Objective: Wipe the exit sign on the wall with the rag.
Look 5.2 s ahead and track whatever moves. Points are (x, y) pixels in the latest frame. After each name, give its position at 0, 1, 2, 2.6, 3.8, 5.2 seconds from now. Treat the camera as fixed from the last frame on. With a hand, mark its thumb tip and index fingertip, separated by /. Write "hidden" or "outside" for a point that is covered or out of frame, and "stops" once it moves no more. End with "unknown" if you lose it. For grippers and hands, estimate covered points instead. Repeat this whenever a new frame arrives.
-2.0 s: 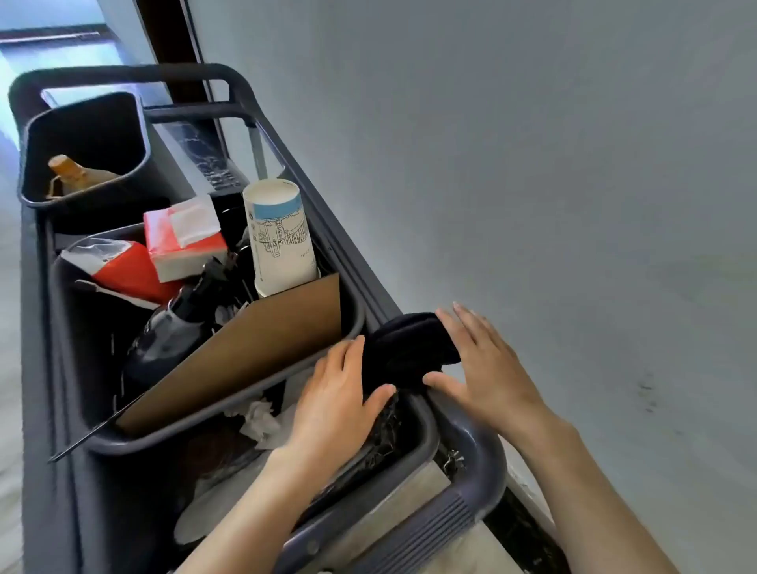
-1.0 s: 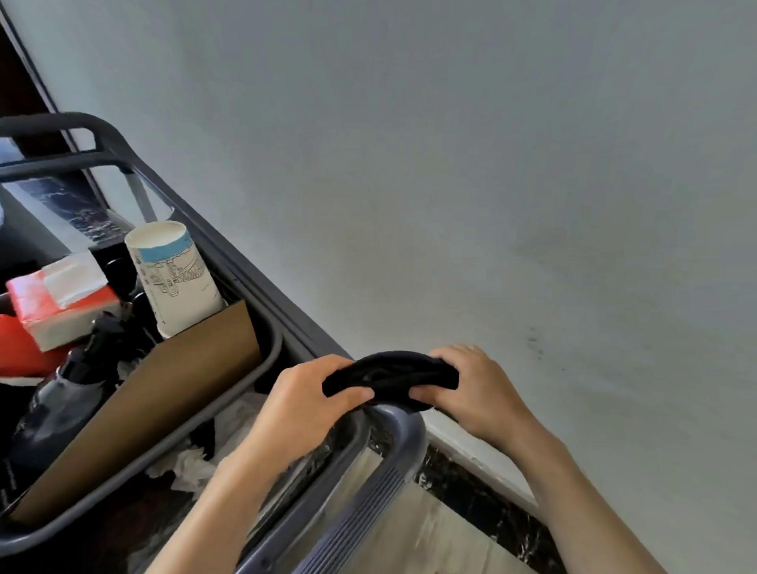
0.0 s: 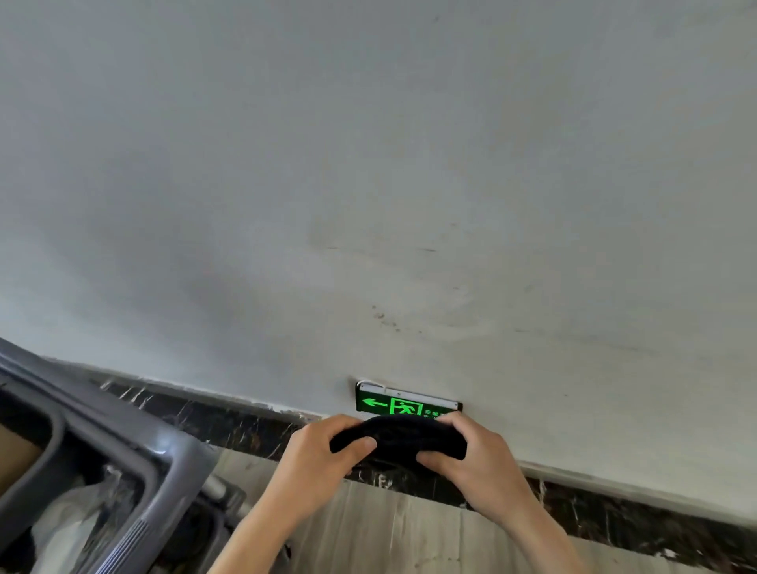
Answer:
black cleaning rag: (399, 438) (406, 434) (393, 409) (364, 395) (417, 406) (465, 421)
left hand: (366, 440)/(372, 436) (394, 420)/(399, 414) (380, 323)/(379, 305) (388, 315)/(385, 295) (385, 314)/(382, 297) (380, 310)/(379, 294)
right hand: (416, 458)/(424, 436) (408, 429)/(412, 420) (391, 408)/(395, 399) (362, 401)/(366, 386) (417, 404)/(425, 396) (467, 416)/(473, 409)

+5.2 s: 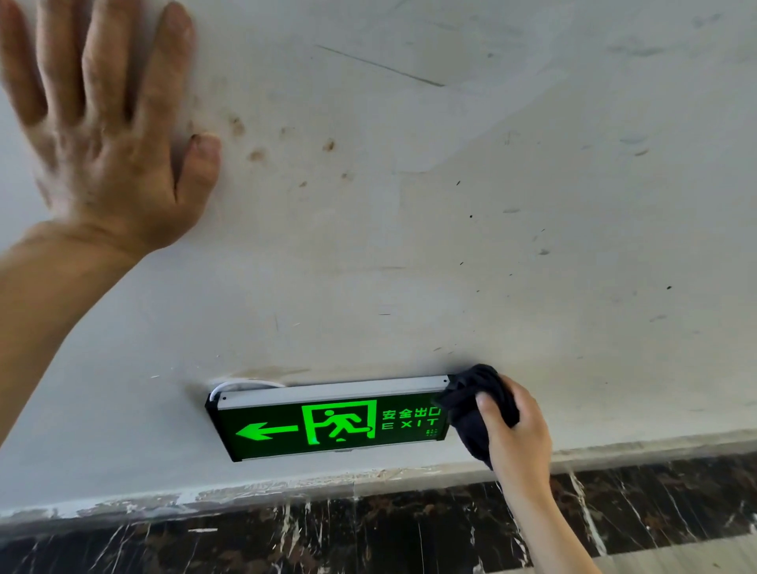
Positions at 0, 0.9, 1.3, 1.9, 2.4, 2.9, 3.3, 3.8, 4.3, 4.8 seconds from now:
black cleaning rag: (475, 408) (449, 444) (443, 458) (417, 498) (397, 469) (317, 481) (235, 494) (307, 527) (427, 440) (414, 423)
left hand: (194, 129)/(150, 18) (194, 125)/(164, 31) (178, 129)/(138, 65) (203, 128)/(156, 69) (185, 118)/(140, 74) (179, 119)/(157, 112) (192, 123)/(164, 87) (195, 120)/(149, 41) (201, 122)/(157, 9) (196, 116)/(144, 26)
right hand: (479, 395)/(485, 376) (450, 421)/(458, 409) (446, 442)/(451, 425) (432, 471)/(426, 456) (409, 450)/(410, 430) (319, 464)/(325, 441) (233, 483)/(238, 458) (323, 527)/(315, 484) (440, 440)/(453, 414) (455, 402)/(445, 397)

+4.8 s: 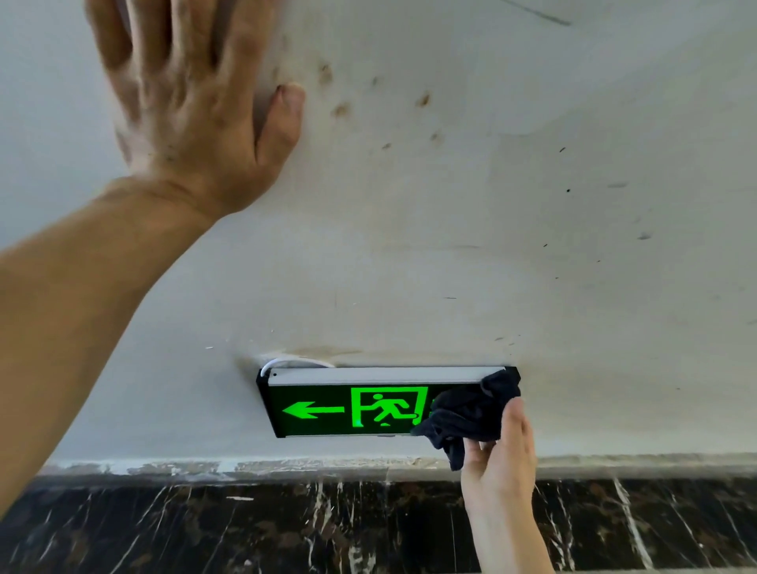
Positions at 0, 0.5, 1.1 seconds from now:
black cleaning rag: (468, 415) (344, 419) (268, 447)
right hand: (515, 397)/(503, 391) (351, 399)/(365, 396) (296, 432)/(307, 426)

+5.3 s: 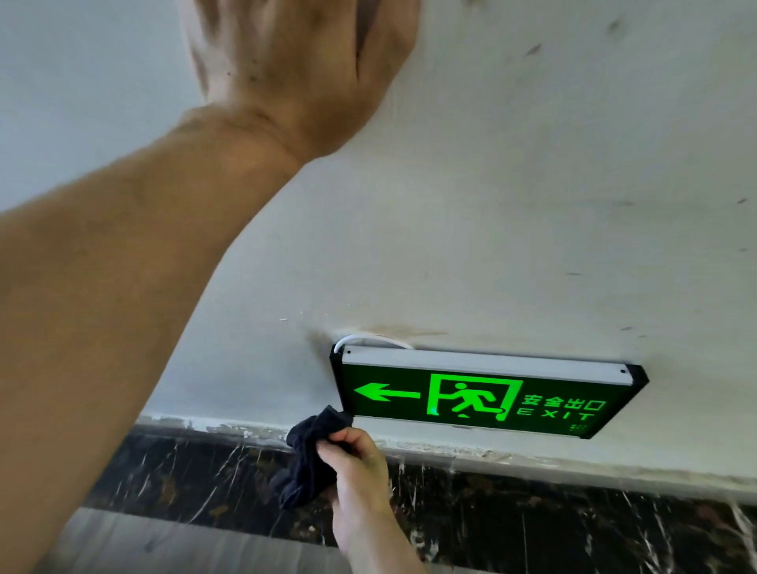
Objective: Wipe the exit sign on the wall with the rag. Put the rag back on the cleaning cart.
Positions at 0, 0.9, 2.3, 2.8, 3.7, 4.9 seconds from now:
black cleaning rag: (311, 457) (508, 545) (320, 355) (330, 399) (352, 510) (691, 469)
left hand: outside (471, 510)/(495, 436) (329, 380)/(313, 344) (327, 421)/(327, 386) (362, 515)/(371, 476) unknown
right hand: (310, 458)/(323, 447) (557, 557)/(523, 463) (452, 259)/(456, 195) (451, 264)/(456, 199) (468, 277)/(468, 192) outside

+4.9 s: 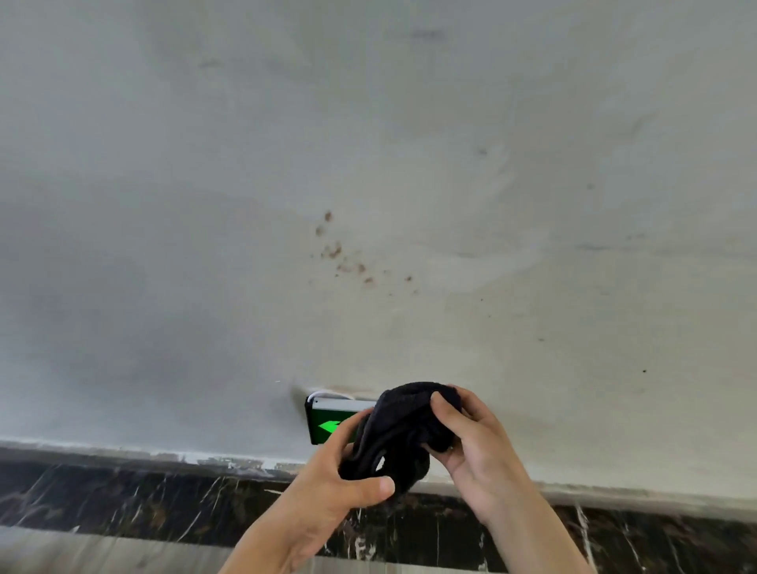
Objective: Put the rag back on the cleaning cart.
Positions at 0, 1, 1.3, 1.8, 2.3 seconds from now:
black cleaning rag: (400, 434) hidden hidden hidden outside

